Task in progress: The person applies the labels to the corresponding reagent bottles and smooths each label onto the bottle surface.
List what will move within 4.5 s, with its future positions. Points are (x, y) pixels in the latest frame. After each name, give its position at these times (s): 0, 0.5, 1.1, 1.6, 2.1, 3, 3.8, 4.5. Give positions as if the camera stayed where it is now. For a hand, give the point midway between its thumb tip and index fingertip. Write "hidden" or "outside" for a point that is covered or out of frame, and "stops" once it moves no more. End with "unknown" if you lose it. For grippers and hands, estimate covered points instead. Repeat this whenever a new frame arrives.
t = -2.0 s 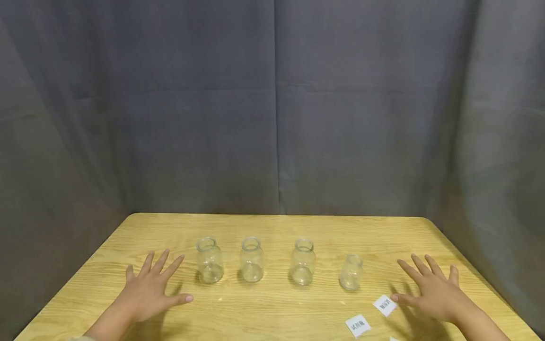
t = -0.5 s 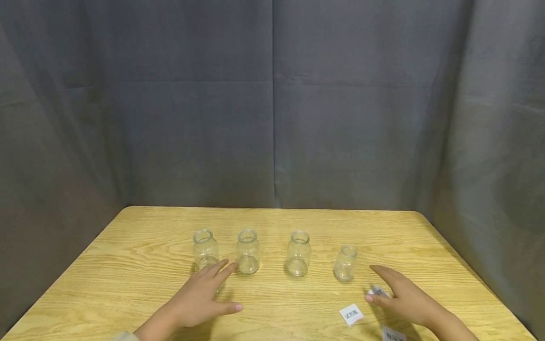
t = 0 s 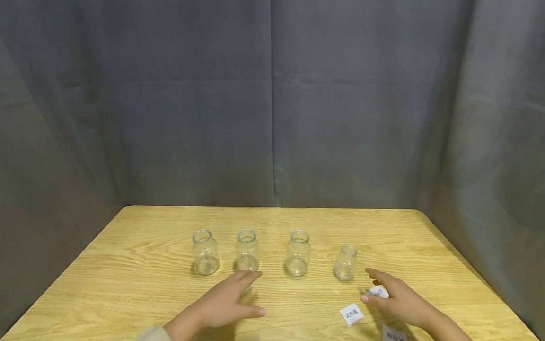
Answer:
white printed label: (352, 314) (352, 314) (352, 314) (352, 314) (352, 314) (351, 313) (346, 308) (342, 288)
left hand: (265, 282) (283, 289) (311, 297) (323, 299) (335, 302) (336, 298) (335, 294) (335, 283)
right hand: (360, 275) (354, 278) (355, 285) (353, 292) (353, 300) (352, 305) (347, 294) (342, 276)

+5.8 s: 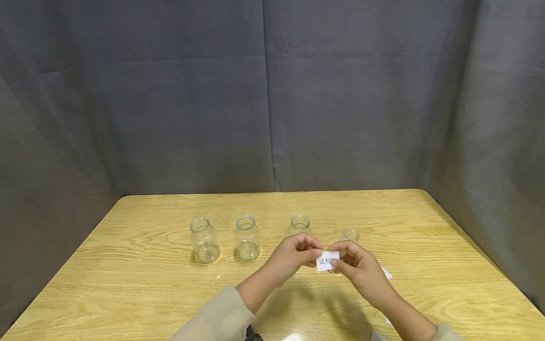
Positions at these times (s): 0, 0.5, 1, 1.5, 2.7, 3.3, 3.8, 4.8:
white printed label: (328, 261) (324, 265) (321, 269) (321, 270) (317, 273) (314, 269) (313, 270) (316, 274)
left hand: (320, 246) (312, 253) (309, 258) (309, 259) (307, 262) (304, 260) (307, 258) (315, 263)
right hand: (327, 251) (323, 253) (320, 257) (320, 259) (317, 262) (325, 258) (318, 261) (314, 268)

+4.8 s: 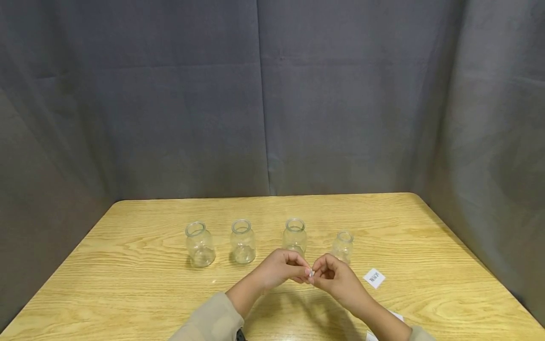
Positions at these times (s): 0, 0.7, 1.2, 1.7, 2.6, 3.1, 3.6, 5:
white printed label: (312, 276) (310, 278) (312, 278) (320, 279) (332, 273) (331, 276) (332, 272) (345, 261)
blank white backing paper: hidden (304, 277) (306, 277) (303, 279) (303, 304) stops
left hand: (310, 265) (302, 265) (303, 266) (297, 269) (299, 282) (317, 268) (324, 262) (335, 256)
right hand: (309, 270) (310, 270) (314, 270) (320, 270) (332, 262) (330, 263) (334, 265) (350, 256)

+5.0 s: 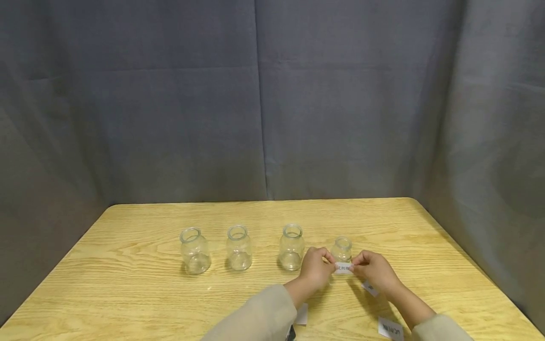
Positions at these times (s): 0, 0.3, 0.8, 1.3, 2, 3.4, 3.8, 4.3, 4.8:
left hand: (333, 262) (333, 260) (333, 259) (331, 260) (334, 257) (332, 259) (335, 268) (339, 274) (343, 279)
right hand: (348, 262) (349, 261) (348, 260) (345, 256) (343, 256) (354, 260) (367, 269) (368, 276) (367, 280)

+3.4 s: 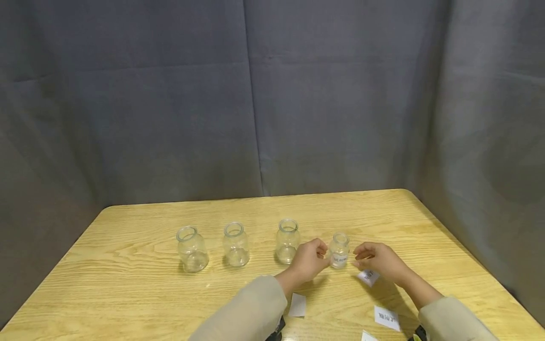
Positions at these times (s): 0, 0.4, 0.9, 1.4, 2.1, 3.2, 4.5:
white printed label: (369, 276) (369, 276) (369, 278) (366, 278) (365, 277) (339, 258) (323, 263)
left hand: (328, 252) (331, 261) (335, 267) (340, 272) (341, 272) (331, 254) (313, 255)
right hand: (349, 253) (363, 261) (364, 268) (363, 271) (364, 263) (337, 258) (320, 259)

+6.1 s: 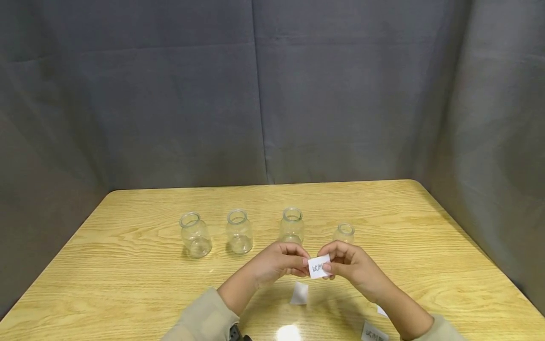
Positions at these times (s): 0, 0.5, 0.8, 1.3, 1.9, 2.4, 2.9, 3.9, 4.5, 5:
white printed label: (319, 267) (318, 267) (315, 262) (312, 266) (316, 270) (317, 273) (314, 277) (312, 266) (294, 270) (292, 266)
blank white backing paper: hidden hidden hidden hidden hidden (309, 274) (301, 274) (275, 285) (269, 296) (269, 296)
left hand: (309, 258) (308, 257) (306, 254) (309, 257) (315, 262) (306, 261) (298, 261) (275, 273) (272, 268) (286, 257)
right hand: (319, 257) (317, 257) (320, 252) (314, 259) (314, 265) (315, 262) (314, 266) (312, 256) (294, 258) (292, 254)

